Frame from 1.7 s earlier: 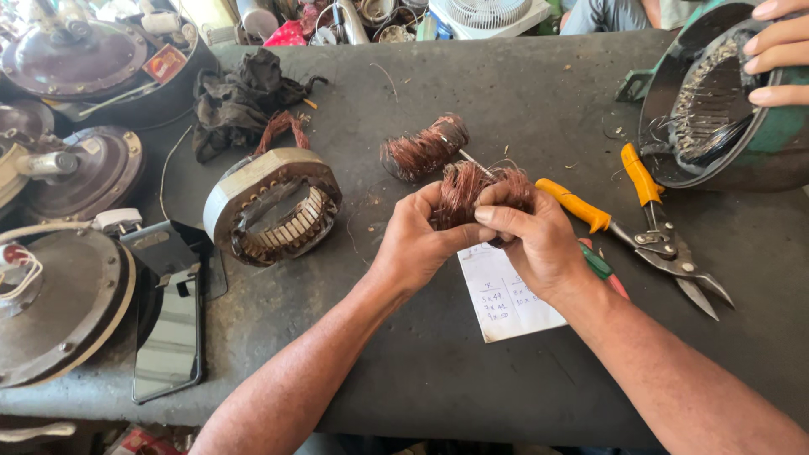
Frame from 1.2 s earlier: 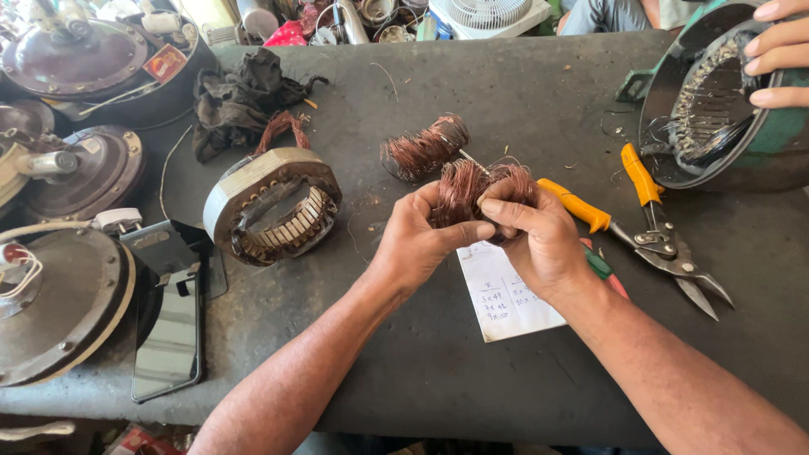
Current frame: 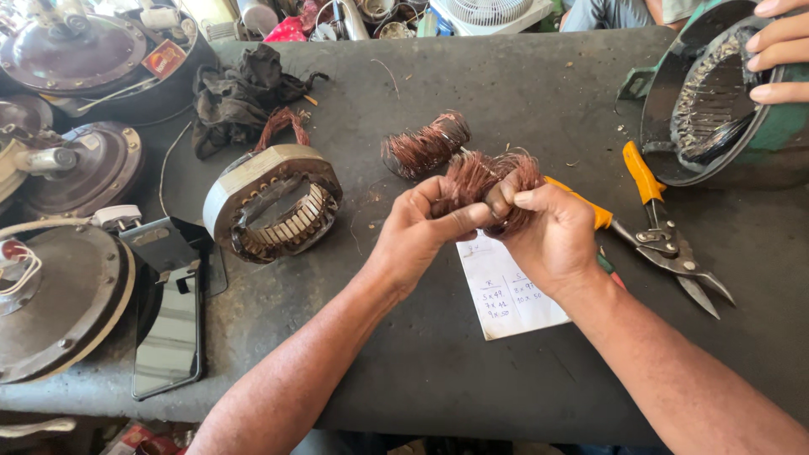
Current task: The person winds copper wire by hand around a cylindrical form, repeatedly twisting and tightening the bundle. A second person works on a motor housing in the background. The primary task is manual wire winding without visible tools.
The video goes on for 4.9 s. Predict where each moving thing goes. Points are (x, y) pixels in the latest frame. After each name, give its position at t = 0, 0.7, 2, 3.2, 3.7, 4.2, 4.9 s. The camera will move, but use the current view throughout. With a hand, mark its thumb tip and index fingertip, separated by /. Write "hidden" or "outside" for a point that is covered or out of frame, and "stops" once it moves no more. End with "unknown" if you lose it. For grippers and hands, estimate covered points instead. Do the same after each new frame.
left hand: (483, 211)/(476, 197) (469, 193)/(475, 191) (446, 179)/(464, 193) (486, 224)/(479, 190) (481, 213)/(480, 188) (483, 221)/(478, 186) (479, 214)/(476, 192)
right hand: (529, 195)/(519, 201) (518, 185)/(511, 193) (545, 175)/(536, 189) (508, 193)/(499, 196) (518, 182)/(522, 206) (510, 182)/(515, 206) (499, 202)/(491, 190)

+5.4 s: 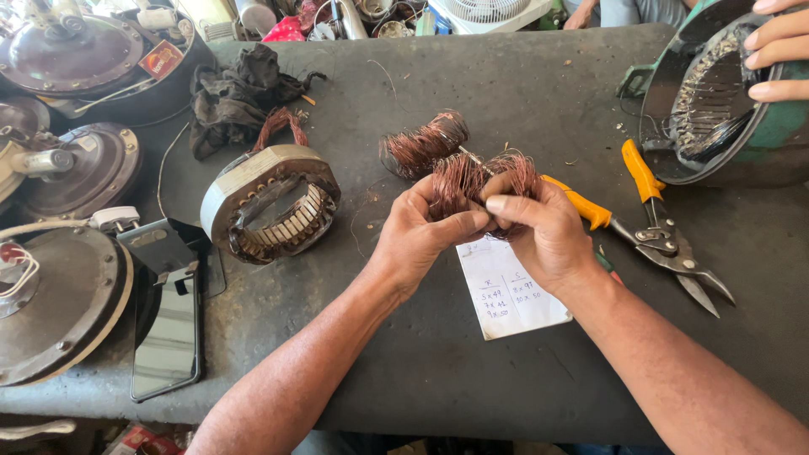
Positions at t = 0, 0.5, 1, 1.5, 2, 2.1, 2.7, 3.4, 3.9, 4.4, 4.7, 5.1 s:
loose copper wire coil: (484, 186) (486, 184) (478, 191) (465, 222) (434, 194) (433, 192) (449, 198) (444, 207) (434, 206) (453, 222) (429, 205) (446, 217)
left hand: (480, 217)/(477, 188) (466, 200)/(453, 189) (459, 196)/(444, 182) (457, 228)/(482, 170) (431, 194)/(432, 181) (426, 191)/(432, 173) (453, 186)/(446, 179) (448, 188)/(444, 189) (435, 186)/(434, 179) (449, 199)/(443, 204) (432, 185)/(428, 182) (439, 193)/(437, 195)
right hand: (497, 200)/(492, 194) (525, 197)/(520, 198) (492, 203)/(510, 217) (485, 244)/(481, 246) (460, 201)/(468, 183) (464, 206)/(471, 201) (477, 194)/(478, 175) (474, 205)/(485, 178) (461, 211)/(455, 211) (473, 195)/(491, 172) (455, 219)/(458, 205) (462, 209)/(476, 178)

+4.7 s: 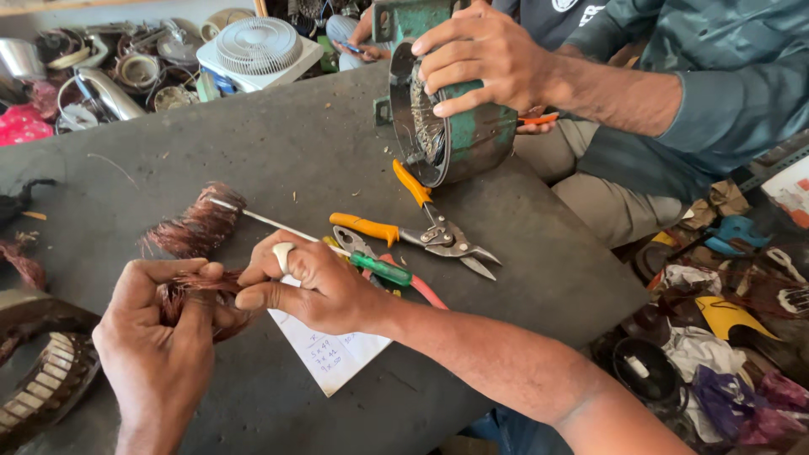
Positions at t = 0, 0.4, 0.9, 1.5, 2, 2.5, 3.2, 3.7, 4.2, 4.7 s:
loose copper wire coil: (206, 300) (230, 307) (221, 301) (215, 302) (237, 311) (199, 295) (229, 277) (204, 270) (248, 259) (239, 265)
left hand: (204, 274)/(200, 272) (222, 277)/(222, 278) (216, 277)/(213, 270) (208, 280)/(204, 276) (229, 278)/(217, 283) (219, 282)/(166, 251) (205, 271)/(224, 273) (227, 284)/(224, 263) (261, 284)/(256, 261) (229, 278)/(234, 265)
right hand: (241, 305)/(244, 286) (238, 297)/(237, 261) (246, 284)/(253, 297) (230, 300)/(229, 265) (252, 275)/(250, 252) (238, 276)/(242, 264) (285, 233)/(288, 213) (285, 249)/(286, 241) (269, 276)/(271, 256) (269, 275)/(266, 272)

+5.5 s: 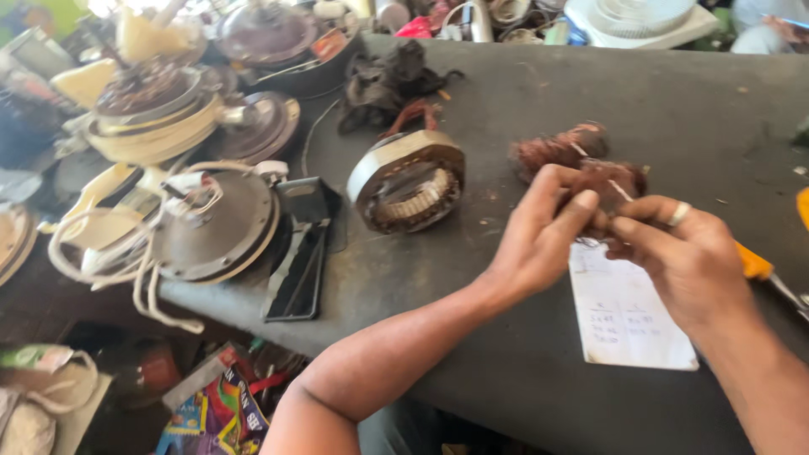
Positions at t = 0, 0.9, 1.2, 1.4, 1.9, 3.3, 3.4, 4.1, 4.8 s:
loose copper wire coil: (607, 193) (587, 191) (592, 191) (588, 190) (592, 188) stops
left hand: (589, 196)/(592, 190) (562, 174)/(568, 180) (564, 172)/(570, 176) (564, 172)/(570, 178) (567, 174)/(575, 178) (570, 173)/(577, 178) (571, 175)/(578, 180) stops
right hand: (630, 222)/(618, 216) (641, 211)/(636, 210) (636, 211)/(629, 211) (638, 211)/(628, 211) (629, 216)/(618, 216) (624, 213)/(608, 211) (626, 211)/(612, 214) (632, 216)/(621, 216) (632, 206)/(621, 218)

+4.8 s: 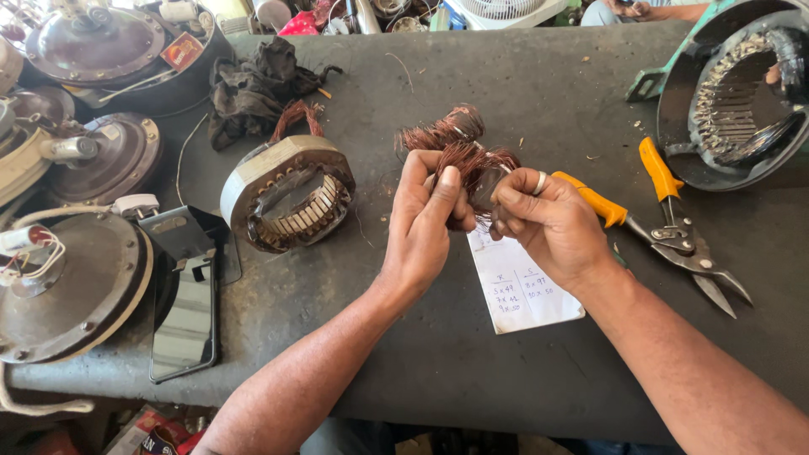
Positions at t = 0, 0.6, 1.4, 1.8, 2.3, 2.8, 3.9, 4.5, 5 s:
left hand: (453, 167)/(460, 171) (490, 216)/(465, 176) (500, 231)/(482, 175) (494, 228)/(477, 169) (496, 228)/(479, 169) (486, 217)/(473, 167) (480, 207)/(472, 157) (477, 205)/(471, 155) (482, 210)/(470, 157)
right hand: (510, 186)/(502, 198) (518, 185)/(512, 196) (514, 186)/(505, 192) (520, 193)/(516, 197) (513, 196)/(506, 197) (527, 186)/(515, 195) (537, 182)/(524, 192) (520, 189)/(506, 190) (518, 198)/(513, 198)

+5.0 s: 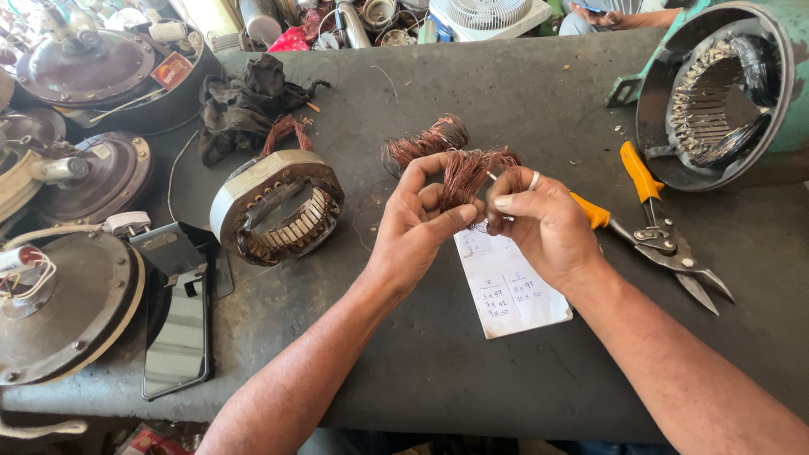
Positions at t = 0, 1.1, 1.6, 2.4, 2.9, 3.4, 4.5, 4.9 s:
left hand: (470, 211)/(457, 161) (465, 207)/(452, 157) (466, 209)/(457, 157) (467, 211)/(455, 153) (474, 217)/(455, 152) (463, 206)/(447, 154) (471, 194)/(467, 189) (465, 191)/(462, 187)
right hand: (504, 198)/(500, 198) (507, 193)/(503, 194) (499, 183)/(499, 193) (515, 186)/(513, 193) (503, 183)/(502, 194) (522, 180)/(514, 196) (491, 175)/(478, 187) (480, 174)/(471, 193)

